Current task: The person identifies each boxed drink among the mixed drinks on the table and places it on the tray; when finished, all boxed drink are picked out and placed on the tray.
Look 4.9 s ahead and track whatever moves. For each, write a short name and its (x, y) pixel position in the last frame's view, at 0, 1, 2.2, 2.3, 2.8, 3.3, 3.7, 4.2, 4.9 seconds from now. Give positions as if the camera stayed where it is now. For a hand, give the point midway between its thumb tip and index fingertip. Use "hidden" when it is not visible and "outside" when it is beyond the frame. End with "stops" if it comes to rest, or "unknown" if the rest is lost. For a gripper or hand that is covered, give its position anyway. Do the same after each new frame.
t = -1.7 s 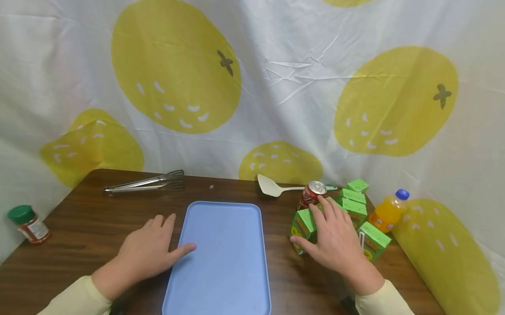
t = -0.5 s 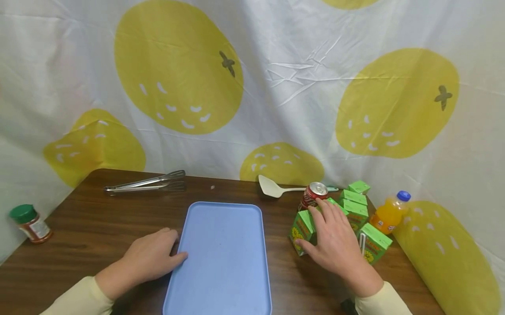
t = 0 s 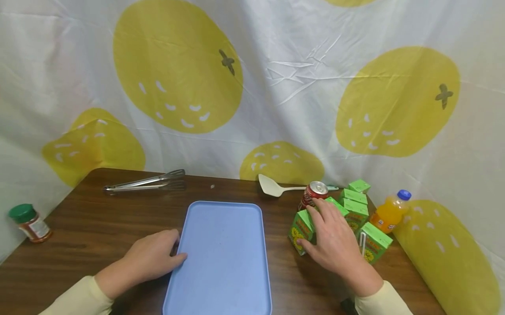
green drink carton with yellow flowers: (302, 231) (301, 233) (298, 234) (298, 234) (297, 234) (296, 235) (296, 235) (284, 226) (245, 213)
right hand: (304, 220) (302, 221) (299, 221) (298, 221) (296, 222) (295, 222) (295, 223) (285, 214) (246, 205)

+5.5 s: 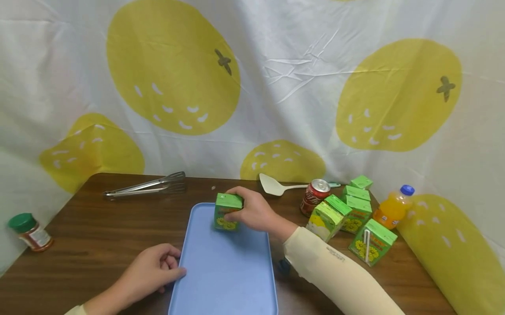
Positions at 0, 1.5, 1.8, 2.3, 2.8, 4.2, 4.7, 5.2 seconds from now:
green drink carton with yellow flowers: (227, 212) (206, 206) stops
right hand: (229, 204) (208, 197) (212, 193) (233, 191) (255, 200) (314, 211) (321, 210) (321, 211)

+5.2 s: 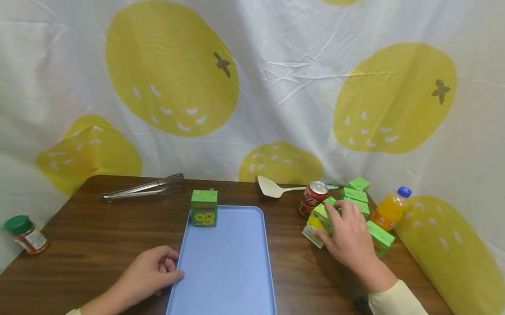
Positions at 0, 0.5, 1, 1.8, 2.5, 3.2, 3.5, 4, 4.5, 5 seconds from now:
yellow-green and white drink carton: (317, 226) (317, 226) (316, 227) (316, 227) (316, 227) (315, 227) (313, 227) (306, 227) (296, 227) (272, 225)
right hand: (319, 213) (320, 214) (318, 216) (316, 218) (316, 217) (313, 219) (311, 218) (307, 218) (296, 219) (274, 218)

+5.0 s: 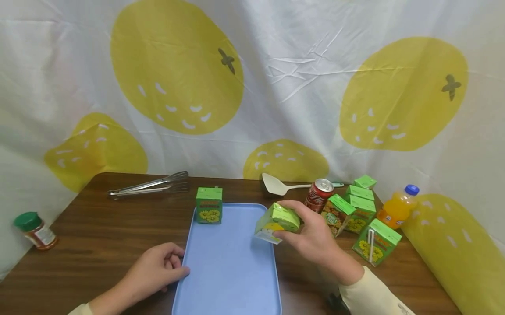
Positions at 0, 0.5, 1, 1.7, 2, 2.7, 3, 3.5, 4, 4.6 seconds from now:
yellow-green and white drink carton: (277, 223) (252, 228) (237, 224) (220, 223) (215, 224) (208, 224) stops
right hand: (279, 216) (256, 219) (239, 215) (221, 214) (217, 215) (210, 215) (209, 215) (210, 213) (224, 210) (265, 201)

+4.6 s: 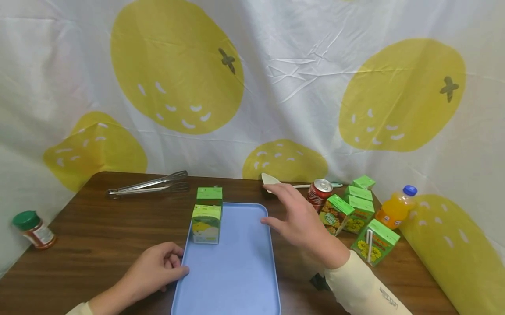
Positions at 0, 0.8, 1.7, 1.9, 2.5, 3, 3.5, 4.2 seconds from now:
right hand: (265, 200) (301, 197) (320, 195) (324, 195) (325, 199) (326, 200) (331, 203) (331, 206)

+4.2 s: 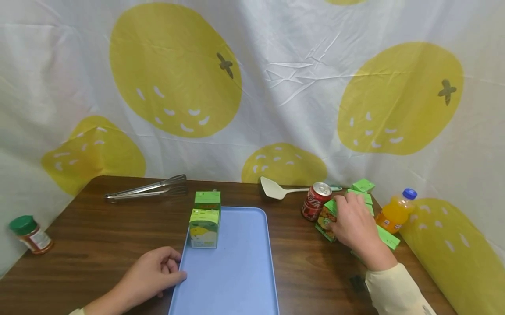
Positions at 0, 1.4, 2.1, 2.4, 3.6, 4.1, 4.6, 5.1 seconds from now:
green drink carton with brown picture: (327, 220) (326, 220) (325, 221) (323, 223) (281, 229) (258, 234) (240, 239) (224, 245)
right hand: (330, 210) (328, 215) (326, 213) (323, 213) (281, 219) (258, 225) (240, 230) (226, 234)

